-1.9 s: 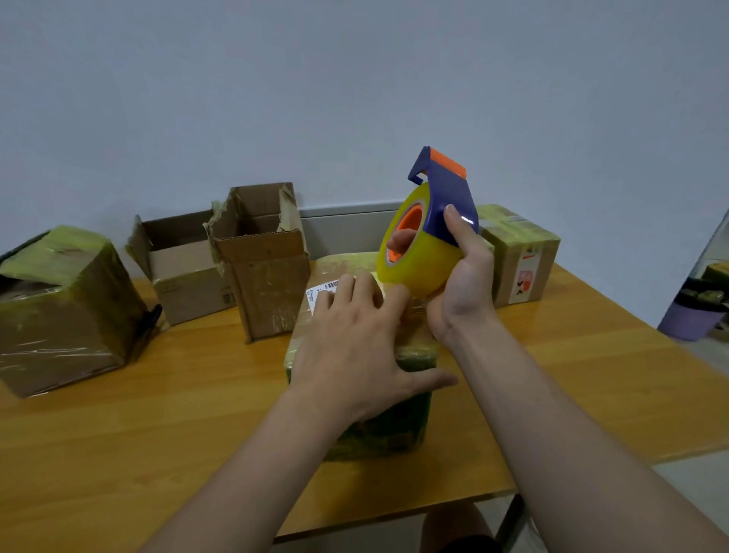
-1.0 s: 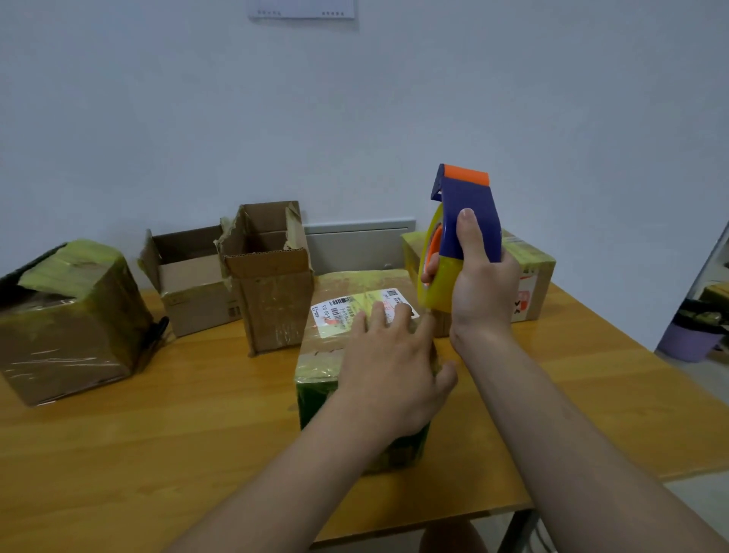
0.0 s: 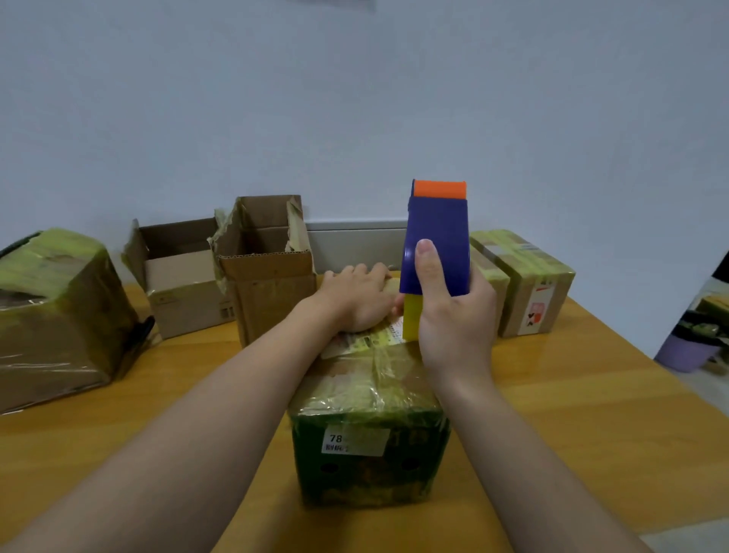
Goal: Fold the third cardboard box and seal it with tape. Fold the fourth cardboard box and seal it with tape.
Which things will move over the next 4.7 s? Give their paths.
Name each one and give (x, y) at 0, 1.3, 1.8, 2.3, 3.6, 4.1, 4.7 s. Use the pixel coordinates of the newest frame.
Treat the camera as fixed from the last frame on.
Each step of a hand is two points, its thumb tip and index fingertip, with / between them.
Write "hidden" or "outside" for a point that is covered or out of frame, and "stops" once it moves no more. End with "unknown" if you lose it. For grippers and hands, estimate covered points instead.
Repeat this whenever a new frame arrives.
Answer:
blue and orange tape dispenser with yellow tape roll: (435, 253) (503, 280) (465, 290) (397, 279) (376, 279) (365, 272) (358, 270)
green printed cardboard box with white label: (368, 399) (426, 334) (418, 290) (382, 312) stops
brown cardboard box with black calligraphy: (267, 271) (267, 271) (267, 271) (275, 283) (280, 406) (259, 384) (261, 389)
left hand: (407, 293)/(387, 282) (412, 320)/(394, 271) (417, 298)/(398, 249) (265, 276)/(274, 279) (272, 376)/(220, 346) (252, 366)/(293, 252) (262, 361)/(296, 252)
right hand: (428, 248)/(420, 250) (510, 263)/(488, 273) (471, 287)/(451, 297) (398, 271)/(383, 284) (340, 311)/(373, 303) (331, 309)/(361, 299) (322, 307)/(352, 297)

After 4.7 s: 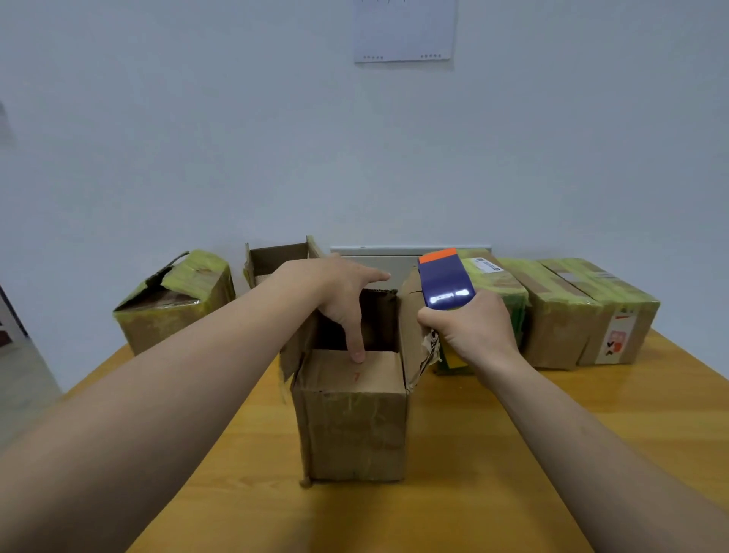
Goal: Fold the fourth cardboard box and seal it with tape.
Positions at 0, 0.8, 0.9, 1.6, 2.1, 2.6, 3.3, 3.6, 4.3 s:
blue and orange tape dispenser with yellow tape roll: (445, 287) (412, 296) (416, 296) (418, 283) (421, 283) (407, 280) (468, 296) (464, 312) (436, 319)
brown cardboard box with black calligraphy: (355, 385) (355, 392) (356, 395) (380, 410) (381, 408) (401, 426) (425, 435) (423, 436) (420, 438)
left hand: (365, 358)/(388, 272) (377, 337)/(378, 322) (376, 336)/(378, 318) (375, 354)/(374, 347) (383, 406)/(378, 355) (427, 434)/(433, 371) (461, 418)/(451, 357) (417, 410)/(415, 367) (347, 318)/(360, 321)
right hand: (414, 317)/(439, 310) (377, 296)/(396, 330) (390, 286)/(397, 318) (416, 273)/(410, 286) (416, 278)/(413, 288) (406, 261)/(418, 305) (489, 251)/(469, 273) (476, 255)/(460, 289) (436, 269)/(425, 291)

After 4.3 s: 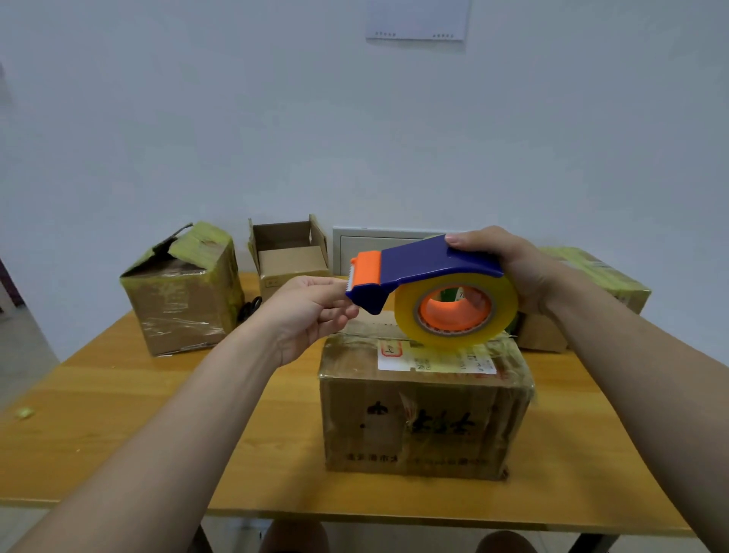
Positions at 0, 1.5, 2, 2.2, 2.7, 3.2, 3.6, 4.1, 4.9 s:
blue and orange tape dispenser with yellow tape roll: (442, 290) (435, 299) (418, 298) (418, 301) (414, 298) (417, 298) (417, 302) (462, 292) (485, 296)
left hand: (354, 289)/(366, 292) (333, 328)/(340, 329) (330, 333)/(340, 331) (332, 339)/(345, 343) (325, 298)/(321, 273) (385, 342)/(368, 299) (382, 355)/(367, 299) (388, 359)/(370, 319) (422, 397)/(408, 310)
right hand: (445, 241)/(432, 263) (408, 251)/(406, 274) (381, 251)/(389, 275) (380, 254)/(387, 277) (373, 253)/(382, 271) (385, 249)/(390, 265) (406, 247)/(401, 260) (448, 236)/(440, 254) (477, 233)/(460, 255)

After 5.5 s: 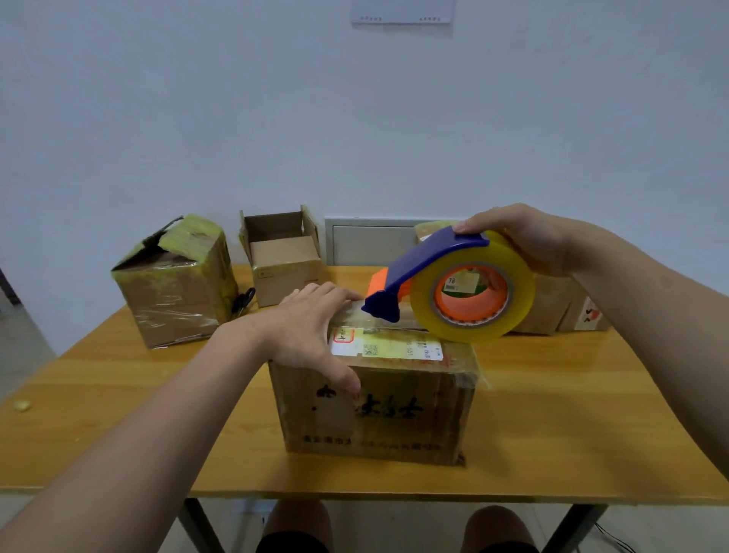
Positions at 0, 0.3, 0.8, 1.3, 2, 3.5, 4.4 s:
blue and orange tape dispenser with yellow tape roll: (458, 285) (479, 280) (481, 289) (524, 300) (542, 305) (456, 316) (483, 321)
brown cardboard box with black calligraphy: (374, 381) (372, 381) (381, 381) (378, 381) (375, 378) (301, 362) (309, 364)
left hand: (359, 381)/(365, 297) (358, 381)/(365, 296) (433, 377)/(417, 303) (420, 378)/(409, 302) (482, 362)/(434, 316) (408, 336)/(392, 286) (420, 323)/(419, 292)
right hand: (454, 228)/(440, 251) (474, 225)/(457, 246) (471, 233)/(461, 248) (518, 249)/(502, 264) (542, 251)/(520, 266) (467, 273)/(450, 292) (485, 277)/(465, 293)

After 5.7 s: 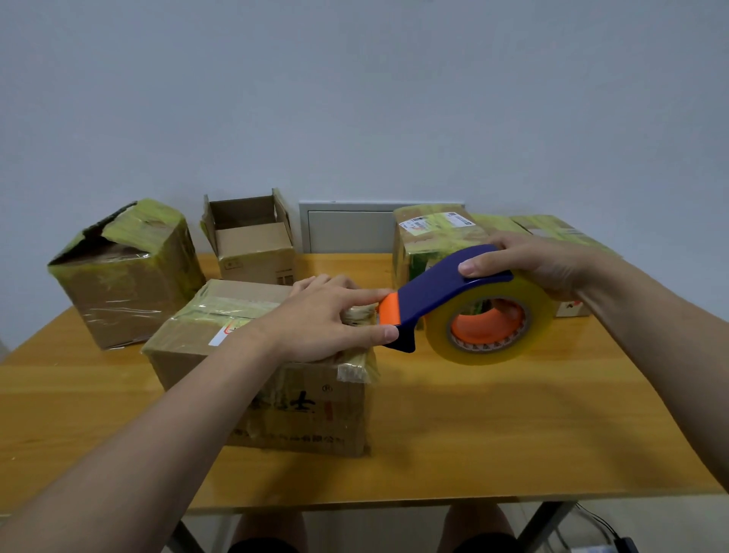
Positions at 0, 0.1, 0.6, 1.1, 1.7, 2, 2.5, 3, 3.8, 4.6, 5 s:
blue and orange tape dispenser with yellow tape roll: (469, 306) (467, 302) (454, 300) (462, 293) (368, 216) (351, 222) (406, 222) (406, 223) (414, 220) (507, 215) (464, 235)
brown cardboard box with black calligraphy: (268, 367) (268, 366) (266, 369) (273, 369) (300, 391) (323, 372) (347, 347) (350, 350) (351, 349) (348, 343) (362, 347)
left hand: (395, 327)/(398, 292) (395, 329)/(398, 297) (401, 345)/(395, 297) (387, 309)/(368, 295) (327, 301)/(295, 277) (346, 297)/(312, 277) (390, 307)/(392, 282) (342, 350)/(313, 293) (412, 318)/(387, 274) (475, 337)/(439, 314) (369, 360)/(406, 331)
right hand: (464, 273)/(453, 274) (458, 268)/(448, 271) (402, 280)/(419, 286) (432, 260)/(444, 274) (356, 211)/(358, 225) (341, 237)/(353, 237) (406, 208)/(398, 228) (403, 209)/(402, 222) (411, 210)/(406, 224) (519, 202)/(504, 212) (484, 198)/(464, 221)

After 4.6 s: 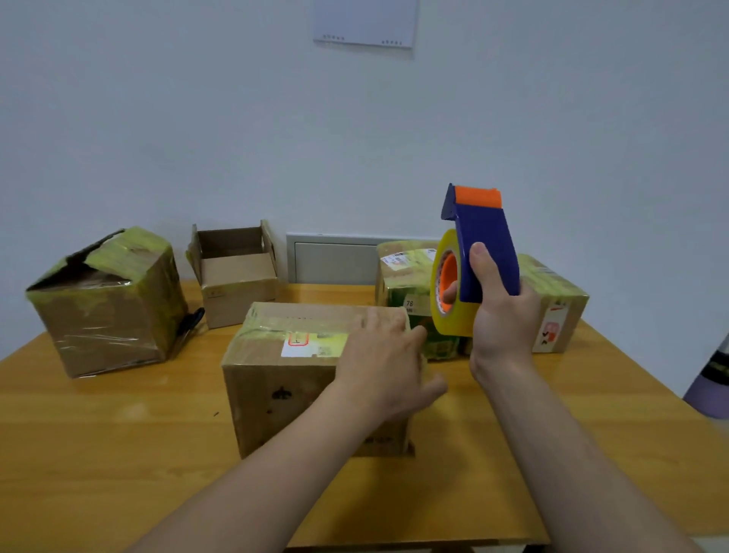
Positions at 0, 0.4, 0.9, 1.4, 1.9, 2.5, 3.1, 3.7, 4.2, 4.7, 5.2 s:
blue and orange tape dispenser with yellow tape roll: (472, 258) (433, 275) (386, 297) (393, 311) (385, 289) (401, 316) (413, 338) (410, 333) (407, 337) (415, 329) (446, 344)
brown cardboard box with black calligraphy: (321, 376) (333, 381) (330, 380) (326, 381) (326, 381) (326, 381) (326, 381) (326, 381) (326, 381) (330, 378) (339, 375)
left hand: (446, 373)/(414, 349) (341, 394)/(377, 365) (308, 350)/(332, 335) (291, 270)/(316, 290) (295, 295)/(321, 287) (293, 305)/(306, 300) (279, 335)/(281, 342) (295, 338)/(287, 347) (262, 310)/(270, 299) (369, 275)/(382, 298) (386, 308)/(394, 317)
right hand: (481, 247)/(470, 255) (449, 243)/(434, 262) (395, 251)/(385, 287) (405, 279)/(405, 298) (399, 255)/(378, 282) (443, 241)/(410, 289) (398, 295)/(397, 322) (380, 289)/(386, 322) (359, 300)/(380, 328) (401, 284)/(395, 310) (431, 298)/(422, 310)

